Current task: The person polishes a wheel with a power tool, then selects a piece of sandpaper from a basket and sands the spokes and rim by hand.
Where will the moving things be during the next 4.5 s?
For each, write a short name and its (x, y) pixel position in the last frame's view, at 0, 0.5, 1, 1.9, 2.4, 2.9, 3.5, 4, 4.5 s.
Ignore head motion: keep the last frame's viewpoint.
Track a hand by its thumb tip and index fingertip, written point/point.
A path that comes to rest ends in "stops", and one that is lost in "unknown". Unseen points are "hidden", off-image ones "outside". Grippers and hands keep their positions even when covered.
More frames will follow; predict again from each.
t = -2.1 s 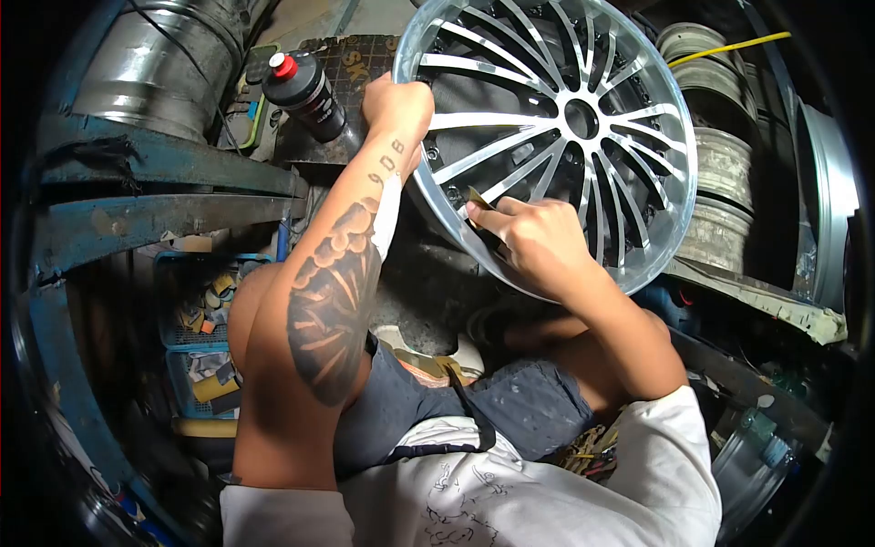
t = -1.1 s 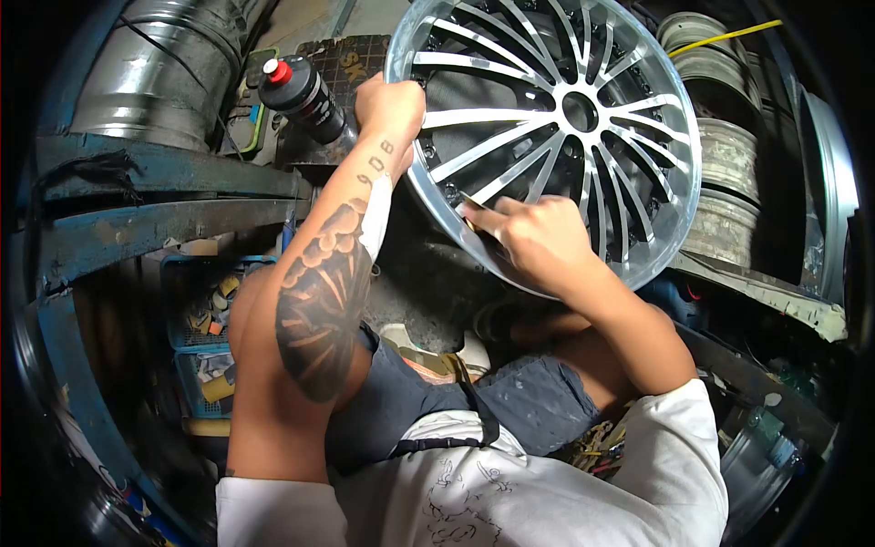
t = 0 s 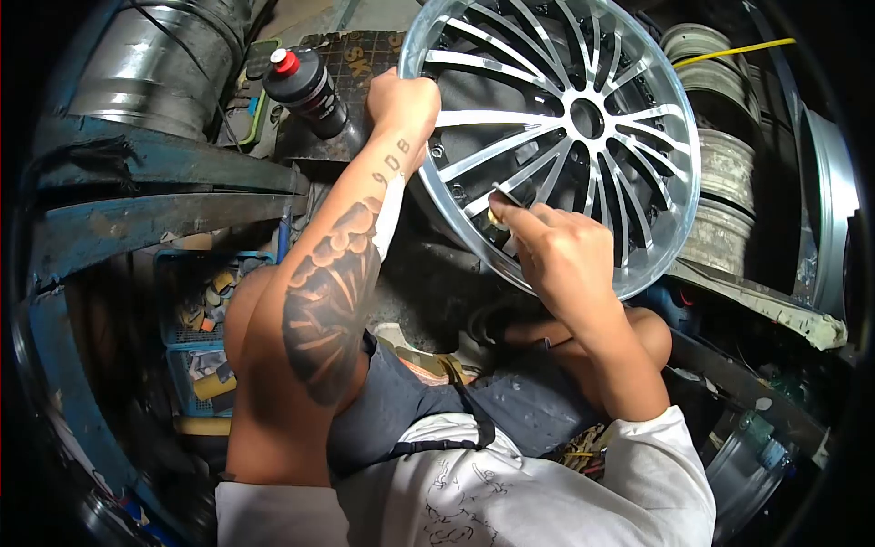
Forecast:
small folded piece of sandpaper: (502, 202) (504, 195) (512, 199) (546, 208) (543, 197) (511, 194) (503, 200) (498, 201) (506, 207)
right hand: (522, 238)/(500, 209) (519, 221)/(500, 201) (527, 222)/(513, 207) (539, 215)/(535, 189) (536, 217)/(548, 205) (528, 223)/(510, 196) (511, 226)/(488, 205) (518, 224)/(493, 205) (528, 232)/(505, 209)

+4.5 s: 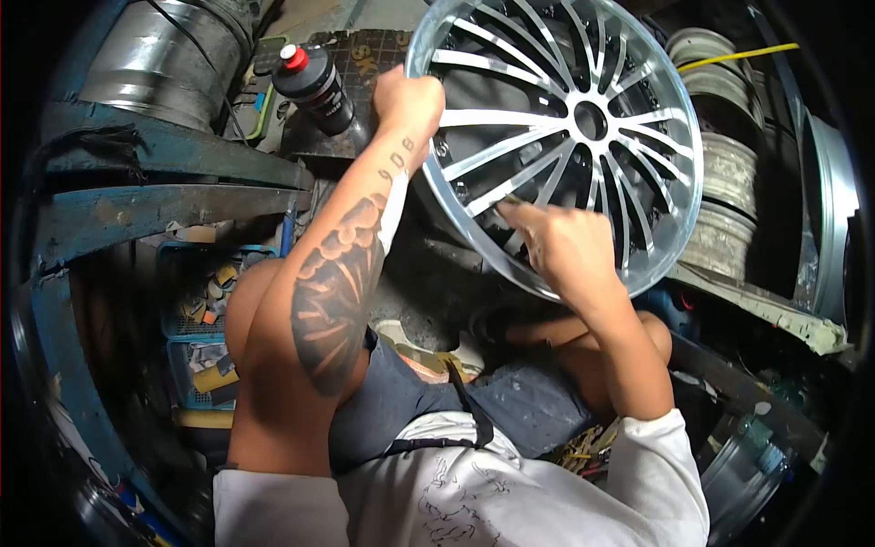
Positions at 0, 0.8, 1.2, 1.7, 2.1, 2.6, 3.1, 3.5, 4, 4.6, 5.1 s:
small folded piece of sandpaper: (509, 205) (488, 202) (490, 197) (498, 197) (488, 198) (509, 194) (582, 182) (565, 210) (548, 203) (503, 202) (482, 208)
right hand: (530, 231)/(508, 207) (506, 230)/(481, 209) (510, 224)/(480, 198) (519, 234)/(492, 208) (513, 228)/(480, 200) (525, 223)/(504, 202) (563, 214)/(565, 180) (558, 224)/(537, 205) (532, 212)/(533, 208) (521, 229)/(496, 206) (510, 230)/(491, 205)

